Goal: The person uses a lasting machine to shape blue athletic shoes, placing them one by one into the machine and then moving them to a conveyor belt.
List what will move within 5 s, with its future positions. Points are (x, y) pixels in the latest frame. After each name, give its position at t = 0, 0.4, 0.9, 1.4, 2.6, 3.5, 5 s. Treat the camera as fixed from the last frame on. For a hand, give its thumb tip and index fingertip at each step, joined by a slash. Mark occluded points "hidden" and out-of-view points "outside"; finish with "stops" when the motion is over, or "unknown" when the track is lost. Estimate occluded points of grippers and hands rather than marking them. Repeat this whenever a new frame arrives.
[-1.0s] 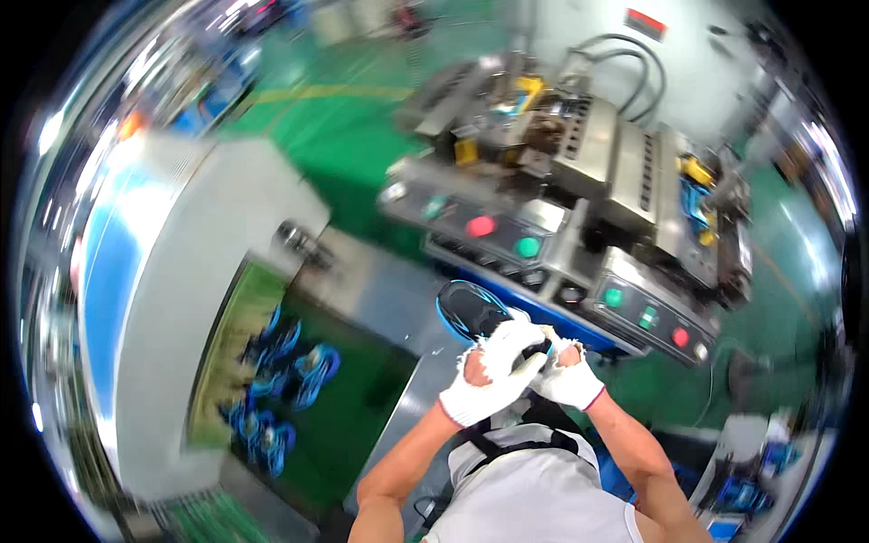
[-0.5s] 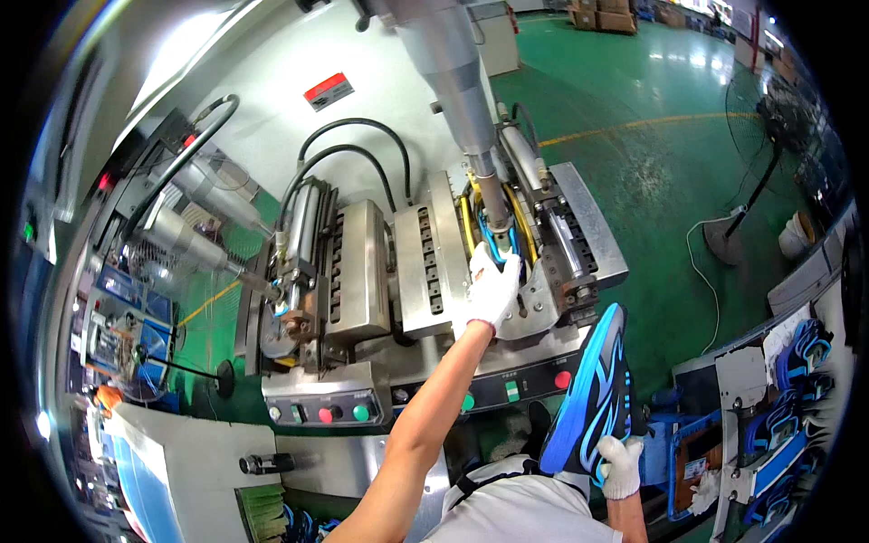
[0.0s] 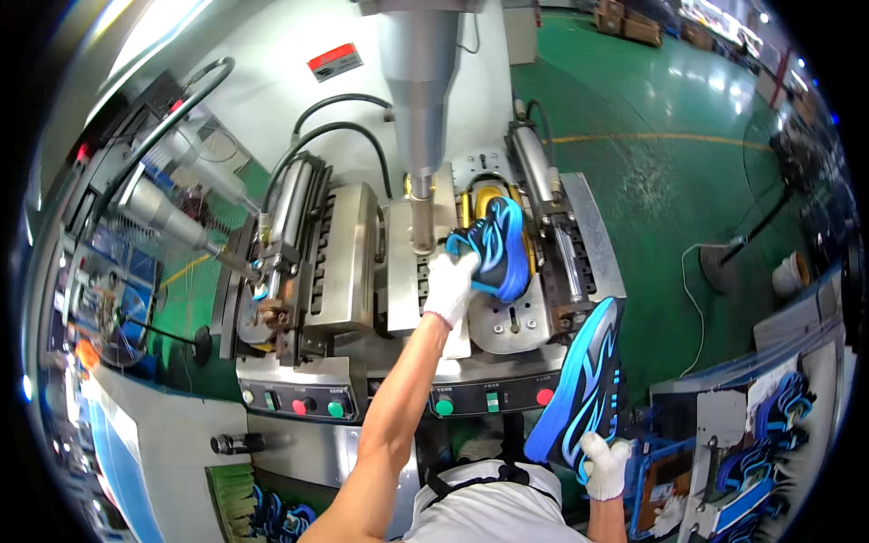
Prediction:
black and blue athletic shoe: (581, 391) (494, 237) (482, 258) hidden (504, 217) stops
black and blue athletic shoe: (494, 250) (403, 440) (359, 479) stops
black and blue athletic shoe: (299, 523) (299, 523) (299, 523) (305, 525) (382, 409) (431, 355) (419, 377)
black and blue athletic shoe: (261, 281) (261, 281) (261, 281) (261, 281) (261, 281) (261, 281) (290, 276)
left hand: (475, 257)/(468, 257) (376, 480)/(371, 452) (387, 486)/(364, 491) (315, 523)/(294, 517) (273, 414)/(242, 397) (310, 414)/(288, 398) (289, 269)/(274, 252)
right hand: (581, 442)/(590, 432) (506, 232)/(523, 225) (495, 238)/(507, 221) (465, 397)/(443, 369) (421, 445)/(407, 405) (475, 403)/(475, 369) (449, 418)/(456, 395)

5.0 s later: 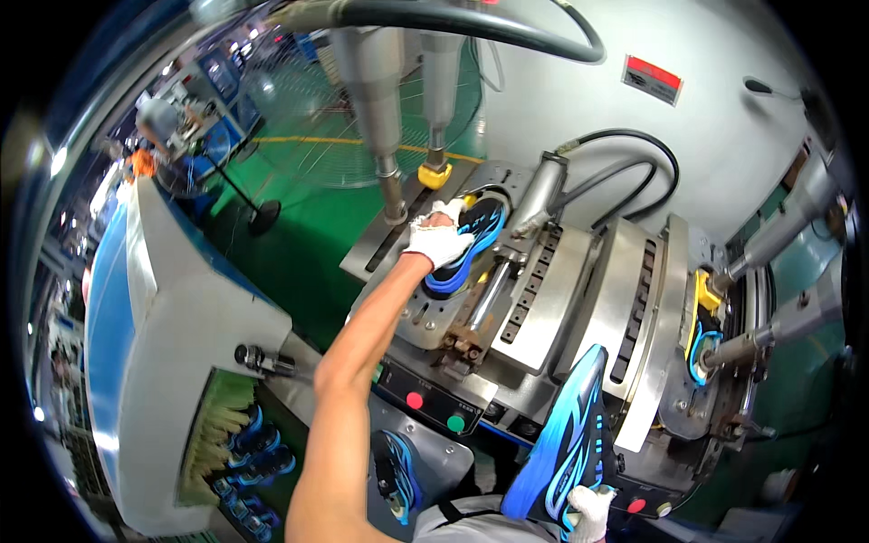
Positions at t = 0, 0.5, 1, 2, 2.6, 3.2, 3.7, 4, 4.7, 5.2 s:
black and blue athletic shoe: (395, 475) (395, 475) (395, 475) (388, 469) outside hidden hidden hidden hidden hidden
black and blue athletic shoe: (565, 441) (465, 244) (496, 236) (462, 224) stops
black and blue athletic shoe: (466, 246) (317, 427) (336, 496) (328, 492) outside hidden hidden hidden hidden hidden
black and blue athletic shoe: (261, 524) (261, 524) (261, 524) (261, 524) (261, 524) (261, 524) (261, 524) (270, 531) (307, 516) (580, 512)
left hand: (471, 238)/(459, 206) (336, 446)/(311, 425) (384, 501)/(348, 499) (363, 496)/(344, 487) outside outside (495, 532)/(489, 517) (266, 529)/(256, 532) (316, 522)/(309, 514) (519, 481)/(521, 448)
right hand: (569, 490)/(573, 466) (457, 238)/(460, 237) (466, 231)/(470, 229) (411, 474)/(421, 461) outside unknown

